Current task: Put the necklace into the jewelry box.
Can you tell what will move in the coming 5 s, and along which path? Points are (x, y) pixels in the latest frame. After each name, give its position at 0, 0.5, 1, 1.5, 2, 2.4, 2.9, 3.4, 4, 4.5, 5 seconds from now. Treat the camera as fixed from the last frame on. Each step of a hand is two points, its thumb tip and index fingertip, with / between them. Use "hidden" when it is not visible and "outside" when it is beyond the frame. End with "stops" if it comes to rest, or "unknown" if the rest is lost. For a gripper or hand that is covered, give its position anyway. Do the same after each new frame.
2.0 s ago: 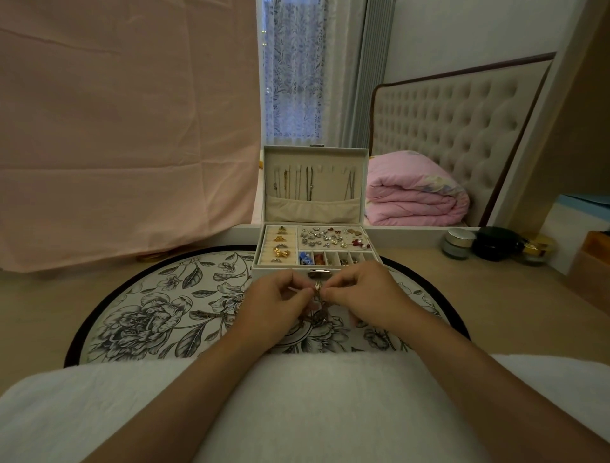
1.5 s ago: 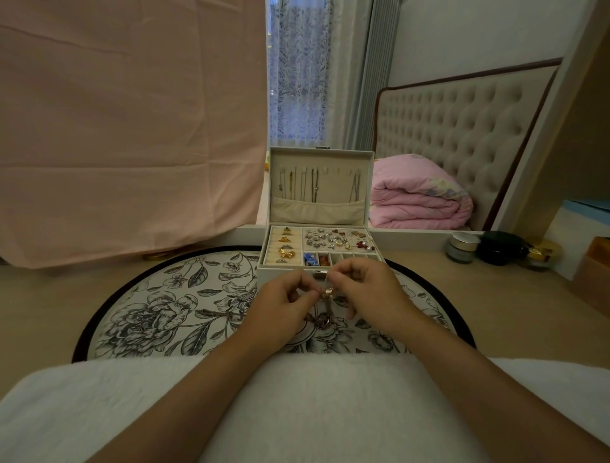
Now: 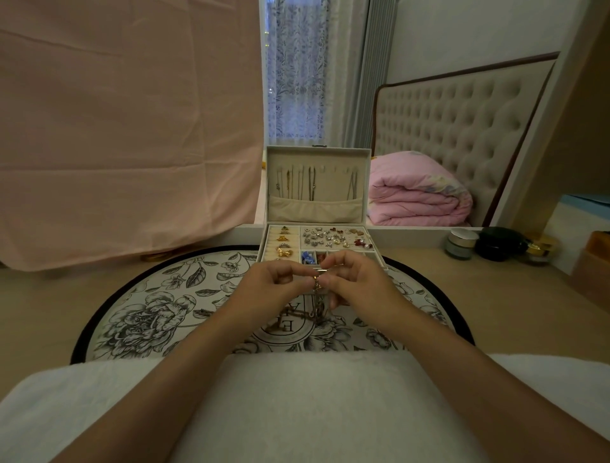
tangled bunch of necklaces: (315, 300) (315, 303) (317, 297) (321, 300) (322, 298) (314, 305) (310, 304) (306, 302) (298, 291) (219, 289) (221, 302)
left hand: (315, 280)/(321, 272) (312, 274)/(313, 278) (306, 272)/(313, 275) (325, 291)/(321, 281) (314, 286)/(320, 265) (302, 281)/(312, 276) (294, 286)/(305, 288) (285, 276)/(289, 291) (262, 264)/(257, 271) (179, 272)/(173, 280) (189, 279)/(194, 275)
right hand: (321, 281)/(320, 271) (321, 279)/(315, 268) (324, 275)/(317, 270) (323, 274)/(318, 270) (333, 275)/(315, 277) (341, 268)/(328, 282) (316, 292)/(313, 297) (323, 293)/(312, 280) (312, 299)/(322, 297) (250, 276)/(237, 274) (256, 300)/(250, 292)

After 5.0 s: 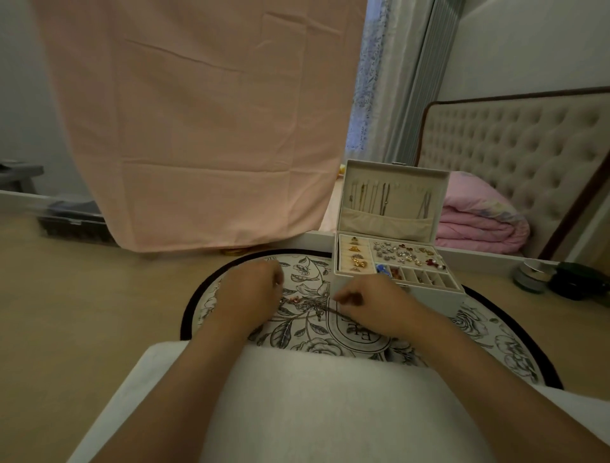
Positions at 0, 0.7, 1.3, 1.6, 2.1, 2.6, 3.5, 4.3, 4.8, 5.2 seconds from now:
tangled bunch of necklaces: (305, 303) (296, 305) (298, 307) (340, 315) (345, 308) (340, 300) (334, 315) (350, 312) stops
left hand: (277, 278)/(280, 274) (253, 300)/(240, 305) (248, 296)/(261, 282) (331, 305)/(341, 295) (322, 289)/(330, 295) (318, 266)/(323, 275) (297, 307)/(313, 307) (349, 302)/(352, 307) (347, 297)/(350, 306) (352, 296)/(350, 304)
right hand: (340, 306)/(331, 297) (375, 314)/(366, 308) (359, 320)/(359, 313) (371, 320)/(359, 312) (369, 299)/(365, 305) (372, 281)/(364, 289) (371, 292)/(368, 297) (369, 287)/(367, 291) (359, 308)/(354, 303) (352, 300)/(351, 301)

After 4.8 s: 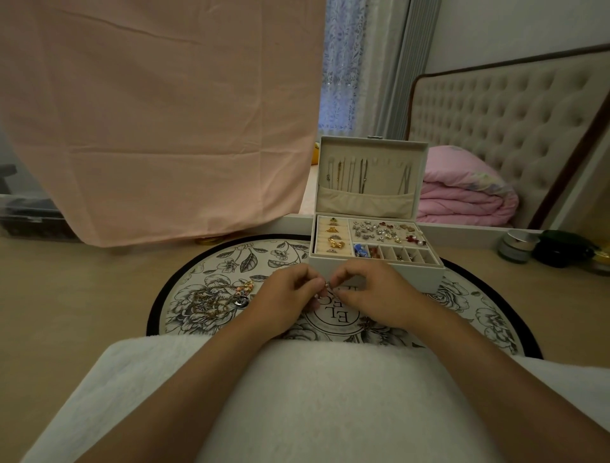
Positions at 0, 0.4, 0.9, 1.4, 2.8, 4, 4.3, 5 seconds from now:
left hand: (320, 280)/(323, 289) (325, 278)/(323, 287) (326, 281)/(328, 293) (322, 275)/(327, 292) (321, 276)/(323, 280) (322, 266)/(327, 283) (310, 260)/(323, 282) (319, 266)/(329, 284)
right hand: (334, 290)/(328, 285) (325, 282)/(325, 284) (327, 281)/(326, 292) (328, 294)/(327, 297) (322, 286)/(324, 289) (331, 283)/(331, 284) (338, 272)/(331, 279) (315, 288)/(307, 268)

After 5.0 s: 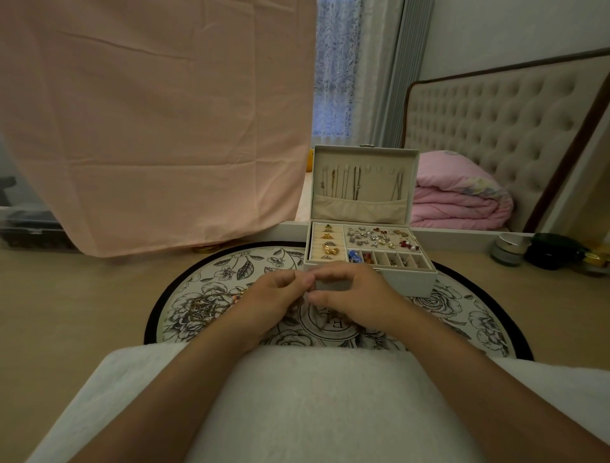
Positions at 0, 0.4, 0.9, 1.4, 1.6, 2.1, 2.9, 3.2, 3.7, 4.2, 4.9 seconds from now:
tangled bunch of necklaces: (307, 300) (322, 301) (318, 300) (312, 304) (314, 302) (307, 302) (303, 307) (300, 309) (298, 313) (291, 309) (308, 305)
left hand: (313, 273)/(322, 290) (318, 275)/(332, 289) (313, 283)/(309, 283) (299, 276)/(309, 275) (295, 278)/(305, 279) (285, 278)/(295, 281) (259, 261)/(269, 267) (261, 282)/(262, 302) (310, 262)/(316, 251) (272, 255)/(272, 256) (304, 294)/(308, 288)
right hand: (309, 295)/(301, 275) (318, 285)/(315, 286) (318, 286)/(324, 294) (331, 269)/(329, 285) (346, 262)/(365, 279) (336, 264)/(333, 277) (352, 259)/(357, 278) (351, 247)/(355, 264) (314, 243)/(298, 249) (328, 263)/(327, 261) (314, 299)/(306, 296)

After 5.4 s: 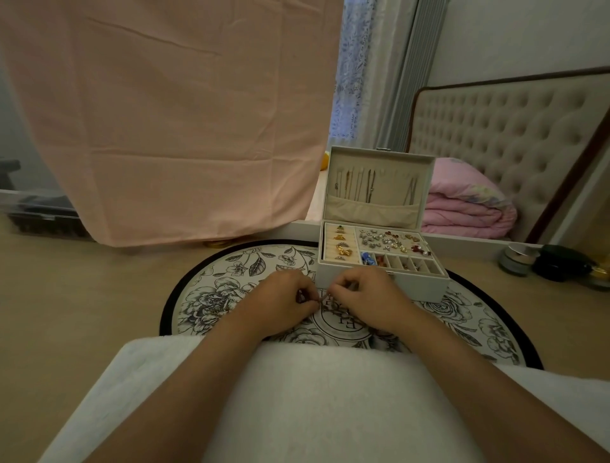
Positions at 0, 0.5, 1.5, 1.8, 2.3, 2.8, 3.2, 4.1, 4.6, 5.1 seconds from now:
tangled bunch of necklaces: (324, 302) (327, 304) (328, 301) (327, 295) (319, 296) (317, 284) (317, 295) (340, 313) (319, 321) (303, 322)
left hand: (319, 302)/(319, 300) (316, 293)/(324, 292) (311, 291)/(316, 296) (306, 280)/(305, 299) (304, 276)/(307, 291) (310, 280)/(308, 288) (296, 277)/(296, 286) (336, 305)/(334, 303) (299, 293)/(310, 294) (274, 297)/(287, 303)
right hand: (330, 286)/(329, 295) (334, 300)/(334, 301) (365, 241)/(362, 263) (367, 223)/(369, 246) (344, 250)/(356, 232) (348, 242)/(343, 246) (353, 275)/(351, 280) (352, 308)/(356, 311) (364, 314)/(355, 308) (323, 302)/(311, 299)

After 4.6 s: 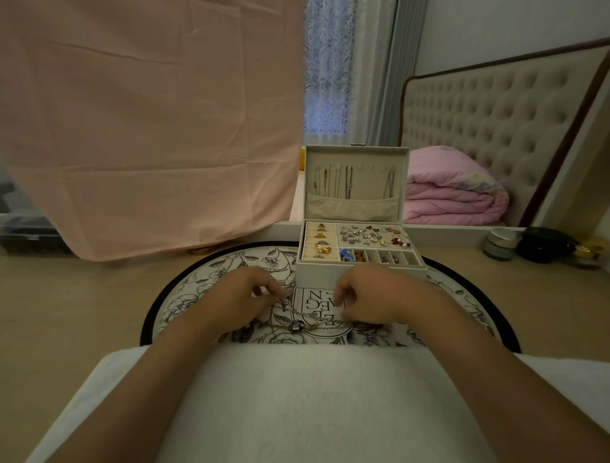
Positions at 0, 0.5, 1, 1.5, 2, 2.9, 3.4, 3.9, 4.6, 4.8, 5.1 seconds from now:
tangled bunch of necklaces: (297, 321) (282, 322) (272, 310) (290, 315) (295, 291) (292, 296) (287, 289) (286, 291) (292, 292) (286, 286) (284, 285)
left hand: (277, 294)/(287, 295) (252, 300)/(265, 305) (233, 309)/(237, 306) (288, 309)/(288, 306) (271, 274)/(275, 282) (268, 287)/(268, 301) (273, 282)/(281, 278) (267, 282)/(279, 290) (308, 315)/(303, 287) (298, 297)/(295, 275) (297, 294)/(294, 285)
right hand: (341, 310)/(332, 305) (299, 302)/(289, 299) (302, 307)/(303, 306) (296, 310)/(289, 307) (303, 270)/(297, 283) (308, 292)/(292, 285) (301, 289)/(289, 272) (291, 295)/(285, 267) (298, 291)/(287, 272) (292, 284)/(292, 269) (293, 280)/(296, 275)

